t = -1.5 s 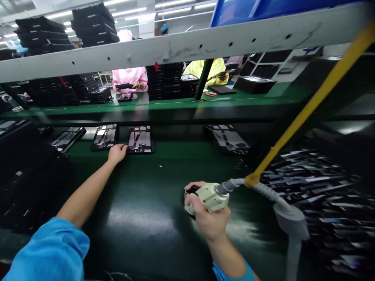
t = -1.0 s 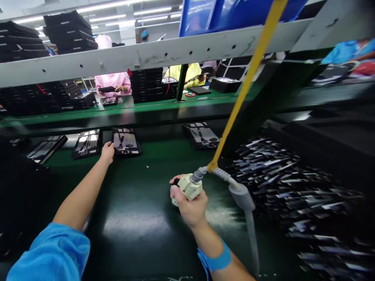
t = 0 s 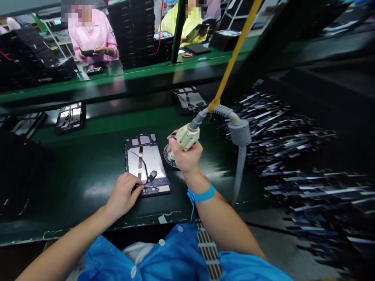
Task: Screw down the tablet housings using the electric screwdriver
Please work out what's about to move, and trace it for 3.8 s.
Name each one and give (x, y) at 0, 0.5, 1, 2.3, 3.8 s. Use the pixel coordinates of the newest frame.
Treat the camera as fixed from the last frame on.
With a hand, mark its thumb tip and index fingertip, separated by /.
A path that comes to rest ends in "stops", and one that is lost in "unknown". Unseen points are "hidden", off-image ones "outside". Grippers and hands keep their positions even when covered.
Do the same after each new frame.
pale green electric screwdriver: (186, 137) (187, 138) (192, 138) (202, 139) (198, 138)
open black tablet housing: (146, 165) (147, 165) (147, 165) (146, 152) (146, 152)
left hand: (143, 186)/(142, 186) (146, 196)/(154, 190) (145, 195)/(152, 190) (146, 177)/(152, 175) (145, 177)/(151, 175)
right hand: (170, 140)/(173, 137) (170, 141)/(172, 137) (174, 139)/(176, 135) (187, 136)/(192, 135) (183, 136)/(187, 133)

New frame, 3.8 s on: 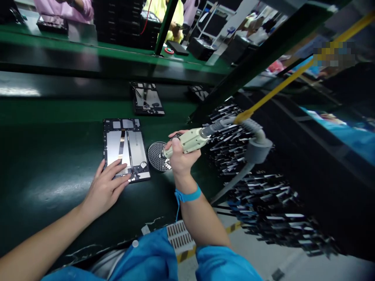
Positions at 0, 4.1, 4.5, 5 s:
pale green electric screwdriver: (189, 141) (184, 145) (180, 148) (175, 147)
open black tablet housing: (126, 150) outside stops
open black tablet housing: (147, 99) (102, 108) (124, 189) (128, 187)
left hand: (124, 181)/(131, 177) (85, 103)/(86, 103) (100, 182)/(98, 169) (117, 207)/(120, 199)
right hand: (174, 137)/(178, 134) (170, 143)/(168, 139) (164, 148)/(164, 142) (158, 149)/(160, 143)

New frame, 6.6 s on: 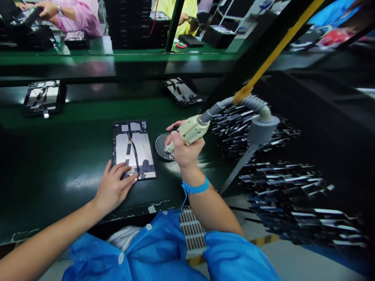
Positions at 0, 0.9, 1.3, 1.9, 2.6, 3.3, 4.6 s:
pale green electric screwdriver: (190, 130) (191, 126) (191, 125) (159, 144) (157, 141) (156, 144) (155, 145)
open black tablet housing: (134, 150) (134, 140) (134, 140) (132, 139) stops
left hand: (132, 179)/(138, 176) (133, 167)/(138, 164) (133, 167)/(139, 164) (133, 167)/(140, 163) (137, 168)/(140, 163) (136, 166)/(138, 167) (137, 168)/(139, 167)
right hand: (171, 131)/(174, 126) (177, 124)/(181, 120) (179, 123)/(183, 119) (140, 150)/(145, 138) (143, 145)/(147, 135) (141, 147)/(145, 137) (141, 149)/(143, 139)

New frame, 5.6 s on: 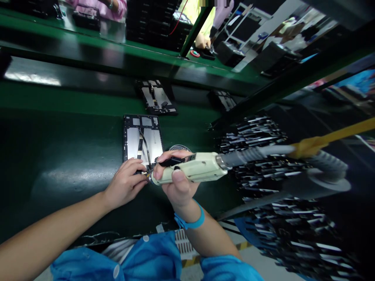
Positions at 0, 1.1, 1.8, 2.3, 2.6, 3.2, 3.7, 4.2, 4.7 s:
pale green electric screwdriver: (194, 168) (205, 168) (196, 169) (193, 175) (199, 168) (220, 146) (220, 145) (187, 162) (182, 164)
left hand: (146, 179)/(150, 180) (143, 178)/(151, 175) (144, 177)/(151, 173) (144, 177)/(151, 173) (142, 178)/(150, 173) (140, 177)/(148, 172) (141, 177)/(148, 169) stops
right hand: (175, 170)/(175, 156) (185, 167)/(186, 154) (176, 169)/(178, 156) (165, 175)/(174, 161) (178, 167)/(182, 154) (202, 140)/(207, 137) (207, 139)/(211, 137) (163, 164)/(166, 151) (158, 166)/(161, 153)

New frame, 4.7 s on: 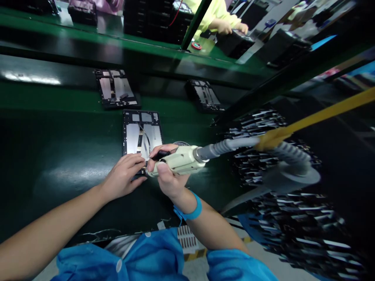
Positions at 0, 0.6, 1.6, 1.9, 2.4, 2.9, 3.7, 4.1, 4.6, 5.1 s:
pale green electric screwdriver: (182, 161) hidden (214, 149) (214, 150) (210, 150) (208, 143) (204, 142) (207, 141) (208, 143) (217, 144)
open black tablet housing: (142, 140) (145, 142) (51, 60) (32, 66) stops
open black tablet housing: (116, 88) (116, 88) (116, 88) (106, 79) (117, 81) (139, 113) (154, 166) (155, 165) (147, 162) (145, 157)
left hand: (145, 176)/(150, 165) (130, 152)/(123, 155) (28, 65)/(31, 73) (84, 84)/(80, 85) (96, 80)/(93, 81) (102, 106)/(100, 98) (129, 186)/(131, 167) (139, 180)/(139, 179) (136, 197)/(148, 195) (136, 189)/(143, 186)

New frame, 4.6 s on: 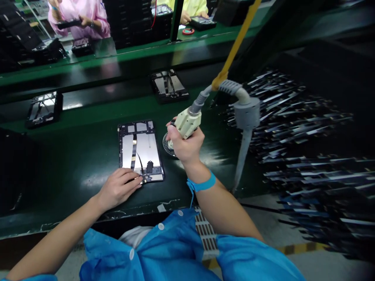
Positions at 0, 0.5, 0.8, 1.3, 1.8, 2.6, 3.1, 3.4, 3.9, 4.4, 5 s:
pale green electric screwdriver: (186, 125) (193, 123) (199, 122) (202, 120) (202, 119) (161, 140) (199, 122) (203, 121) (204, 121) (202, 123) (156, 139)
open black tablet housing: (140, 152) (141, 149) (138, 139) stops
left hand: (137, 184)/(145, 180) (138, 179)/(144, 175) (140, 166)/(144, 162) (140, 166)/(145, 163) (140, 165)/(146, 162) (142, 163)/(147, 159) (141, 163)/(146, 160) (141, 164)/(146, 159) (141, 164)/(146, 159) (142, 165)/(146, 156) (143, 165)/(145, 154)
right hand: (169, 126)/(172, 123) (175, 123)/(177, 120) (180, 121)/(185, 117) (186, 119)/(192, 116) (187, 116)/(192, 114) (142, 147)/(146, 136) (181, 122)/(186, 118) (185, 120)/(192, 117) (188, 119)/(194, 117) (182, 119)/(188, 117) (138, 145)/(144, 135)

